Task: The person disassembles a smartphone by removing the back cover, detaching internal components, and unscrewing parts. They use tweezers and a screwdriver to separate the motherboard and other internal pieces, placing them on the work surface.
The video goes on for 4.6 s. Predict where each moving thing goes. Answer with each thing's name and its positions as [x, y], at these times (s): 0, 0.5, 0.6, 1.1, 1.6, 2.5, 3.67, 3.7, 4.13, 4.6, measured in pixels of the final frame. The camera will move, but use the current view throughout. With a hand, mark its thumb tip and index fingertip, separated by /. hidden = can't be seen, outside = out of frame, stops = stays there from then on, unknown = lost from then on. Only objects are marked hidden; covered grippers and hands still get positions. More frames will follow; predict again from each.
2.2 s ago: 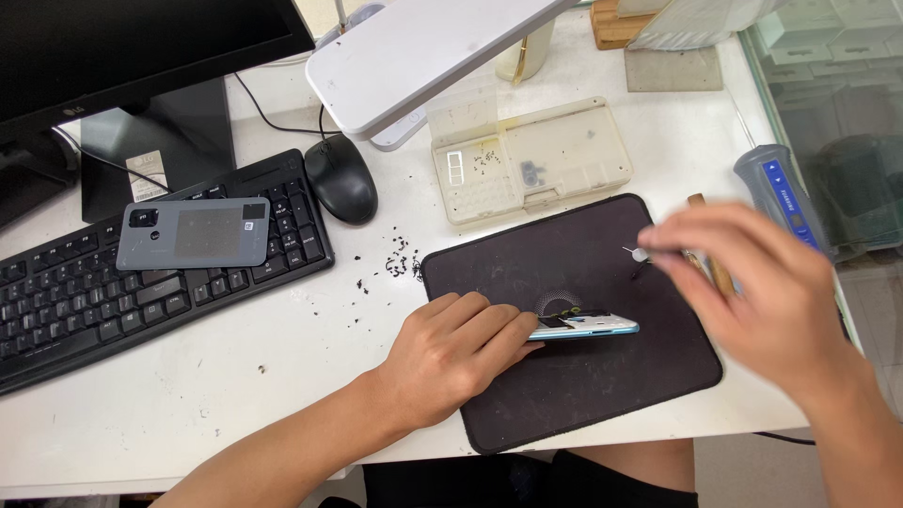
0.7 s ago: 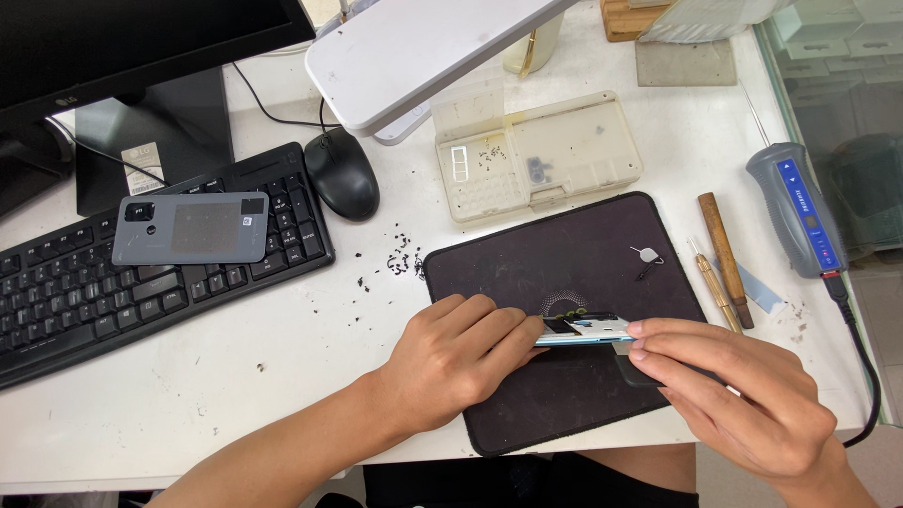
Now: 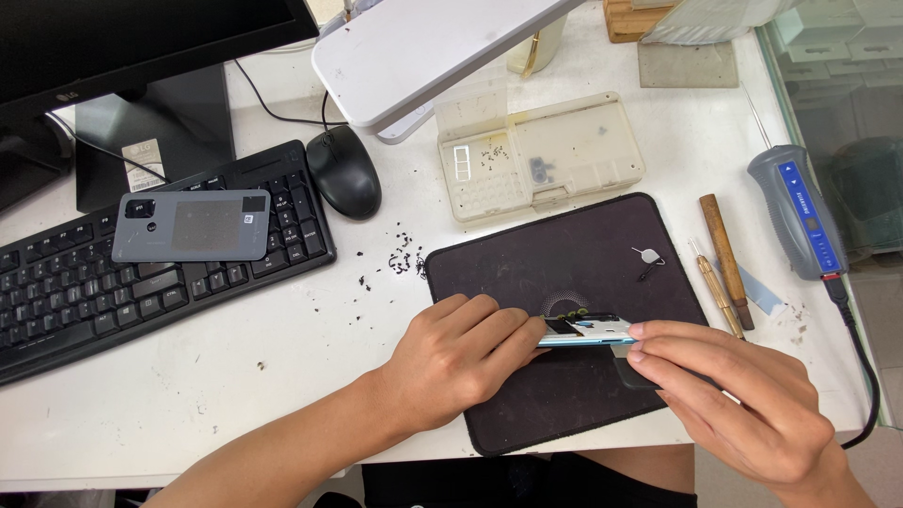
VTECH pry card: [636, 367] [636, 352] [628, 360] [626, 358] [619, 364] [605, 363] [598, 370] [598, 372] [594, 375] [596, 365]
right hand: [642, 366]/[639, 349] [647, 361]/[636, 331] [644, 362]/[633, 338] [635, 350]/[632, 334] [624, 350]/[623, 340] [615, 346]/[614, 337] [617, 360]/[606, 342] [614, 362]/[604, 344] [606, 356]/[595, 345] [621, 357]/[600, 337]

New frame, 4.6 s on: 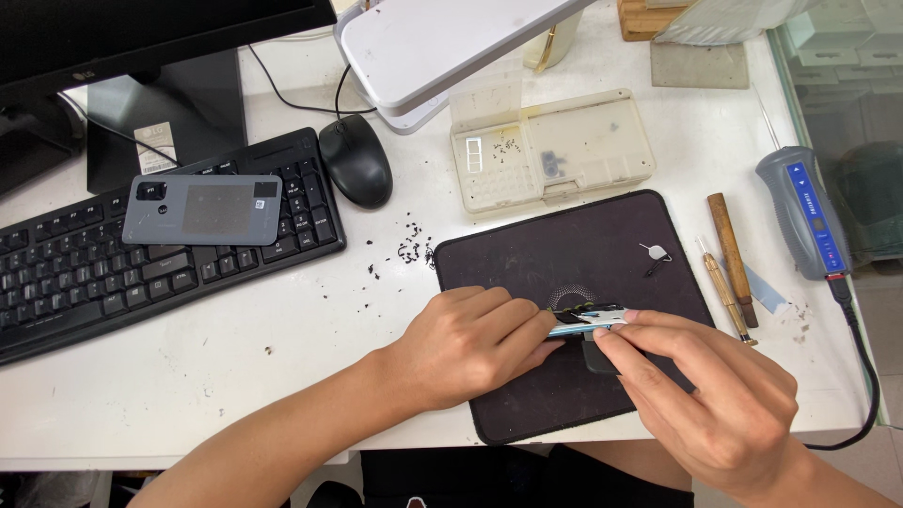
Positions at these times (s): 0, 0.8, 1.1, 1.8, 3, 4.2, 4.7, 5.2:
smartphone body with screen and battery: [557, 327] [553, 315] [561, 340] [567, 370] outside outside stops
white and blue phone midframe: [559, 325] [558, 308] [567, 330] [574, 358] [564, 503] outside stops
VTECH pry card: [607, 356] [681, 322] [660, 315] stops
left hand: [553, 350]/[543, 325] [511, 324]/[512, 293] [535, 336]/[529, 309] [558, 374]/[550, 345] outside outside/[556, 497] outside/[560, 502] outside/[556, 495]
right hand: [631, 348]/[611, 328] [666, 327]/[673, 284] [644, 370]/[627, 316] [624, 405]/[595, 355] outside/[558, 489] outside outside outside

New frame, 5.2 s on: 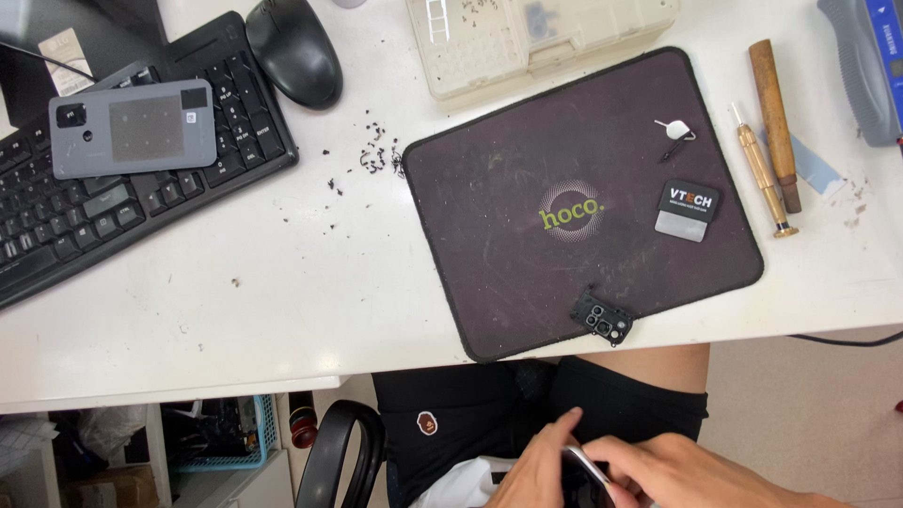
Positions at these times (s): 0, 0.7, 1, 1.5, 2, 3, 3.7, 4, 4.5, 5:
smartphone body with screen and battery: [584, 480] [548, 335] [539, 281] [597, 249] [591, 241] [600, 268] [602, 255] [608, 246] [611, 246] [613, 238]
white and blue phone midframe: [591, 467] [503, 300] [517, 241] [612, 216] [598, 203] [612, 273] [634, 251] [650, 224] [649, 229] [642, 225]
left hand: [573, 460]/[566, 406] [604, 358]/[710, 289] [612, 300]/[727, 250] [534, 273]/[617, 115] [535, 257]/[604, 92] [578, 257]/[597, 98] [580, 248]/[617, 80] [548, 263]/[607, 106] [545, 246]/[641, 191] [545, 196]/[632, 178]
right hand: [622, 499]/[591, 464] [702, 363]/[688, 331] [684, 337]/[661, 302] [671, 293]/[639, 229] [630, 270]/[602, 207] [530, 169]/[582, 153] [554, 126]/[587, 104] [572, 91]/[553, 52] [568, 100]/[570, 103] [579, 65]/[566, 88]

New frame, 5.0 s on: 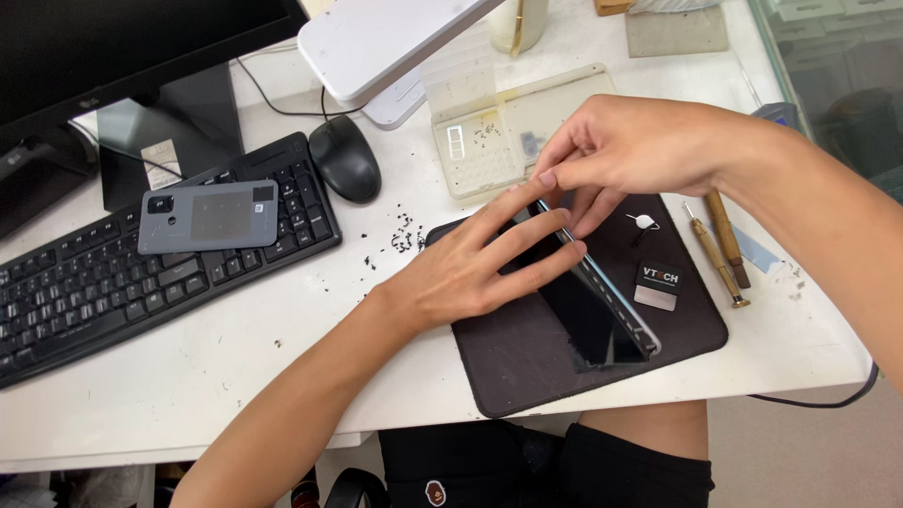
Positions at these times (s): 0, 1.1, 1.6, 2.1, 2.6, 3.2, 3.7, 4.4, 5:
smartphone body with screen and battery: [580, 289] [526, 268] [511, 302] [545, 263] [538, 289] [542, 266] [547, 266] [581, 303] [568, 300]
white and blue phone midframe: [600, 279] [533, 268] [509, 302] [542, 263] [544, 285] [565, 237] [579, 237] [625, 260] [636, 299]
blue fingerprint sensor with flex cable: hidden [521, 326] [499, 334] [514, 249] hidden hidden hidden hidden hidden
left hand: [528, 260]/[584, 243] [516, 288]/[538, 254] [476, 246]/[541, 300] [469, 277]/[512, 194] [550, 326]/[529, 214] [584, 331]/[519, 202] [584, 326]/[521, 201] [562, 342]/[571, 241] [542, 359]/[561, 251]
right hand: [545, 174]/[540, 188] [602, 272]/[599, 205] [554, 284]/[509, 240] [551, 343]/[551, 222] [550, 352]/[544, 256] [605, 288]/[594, 218] [629, 302]/[612, 224] [652, 292]/[627, 243] [638, 270]/[618, 259]

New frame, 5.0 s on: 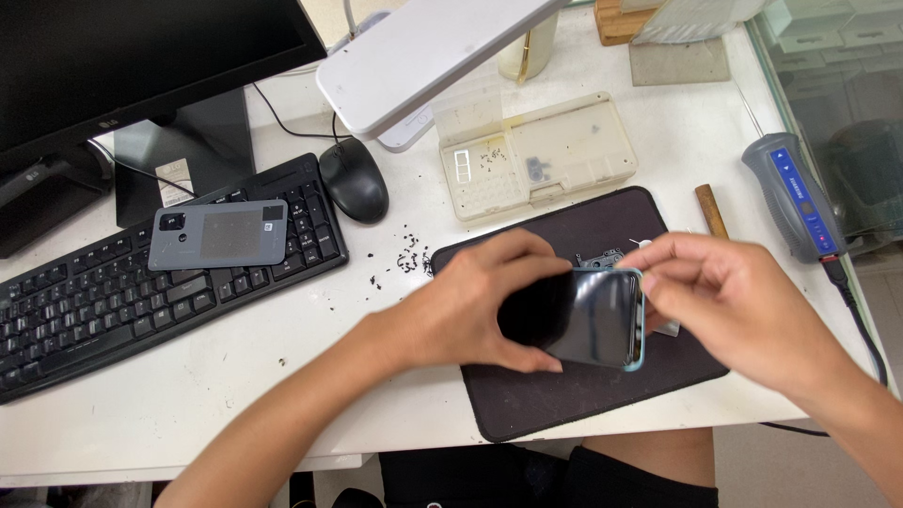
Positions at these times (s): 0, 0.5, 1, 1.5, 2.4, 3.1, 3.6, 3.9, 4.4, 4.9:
smartphone body with screen and battery: [571, 317] [534, 285] [509, 294] [526, 313] [501, 304] stops
white and blue phone midframe: [639, 319] [556, 285] [570, 276] [472, 226] [258, 216] stops
blue fingerprint sensor with flex cable: hidden hidden [509, 247] [537, 263] [501, 256] [507, 258] stops
left hand: [546, 376]/[566, 269] [531, 254]/[567, 256] [469, 263]/[535, 271] [522, 297]/[557, 287] [495, 316]/[527, 273] [511, 323]/[528, 281] [511, 324]/[528, 284] [509, 322]/[531, 276] [507, 318]/[533, 280] [505, 317]/[530, 284]
right hand: [641, 289]/[621, 277] [533, 373]/[585, 243] [588, 369]/[590, 265] [497, 340]/[515, 184] [537, 229]/[532, 205] [539, 268]/[542, 250] [538, 265]/[542, 247] [549, 271]/[543, 247] [544, 277]/[543, 254] [558, 281]/[544, 258]

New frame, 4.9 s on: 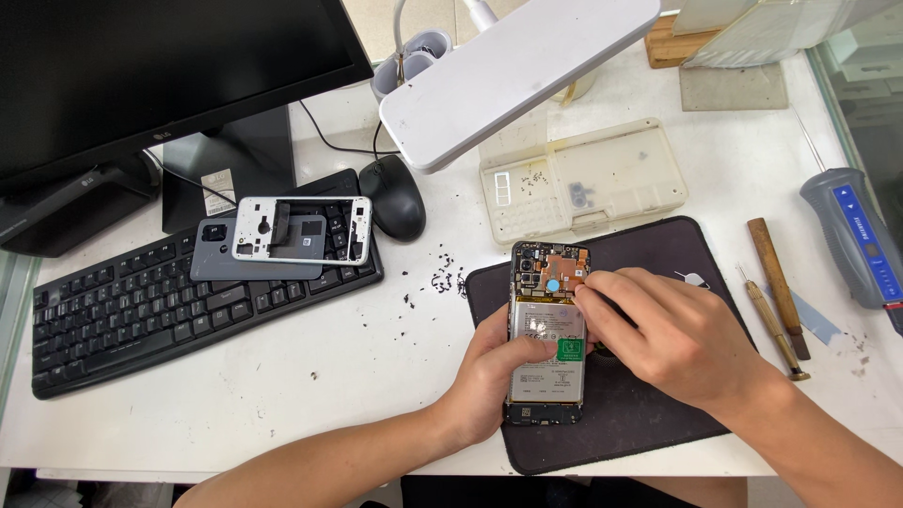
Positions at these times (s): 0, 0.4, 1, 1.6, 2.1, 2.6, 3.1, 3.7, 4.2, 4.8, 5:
blue fingerprint sensor with flex cable: [553, 285] [557, 294] [558, 298] [578, 280] [587, 176] stops
right hand: [605, 312]/[592, 288] [583, 300]/[580, 273] [565, 313]/[561, 291] [594, 282]/[587, 247] [615, 164]/[620, 138] [575, 309]/[572, 289] [583, 318]/[575, 301] [574, 320]/[567, 300] [572, 319]/[568, 299] [572, 323]/[572, 303] [573, 324]/[575, 308]

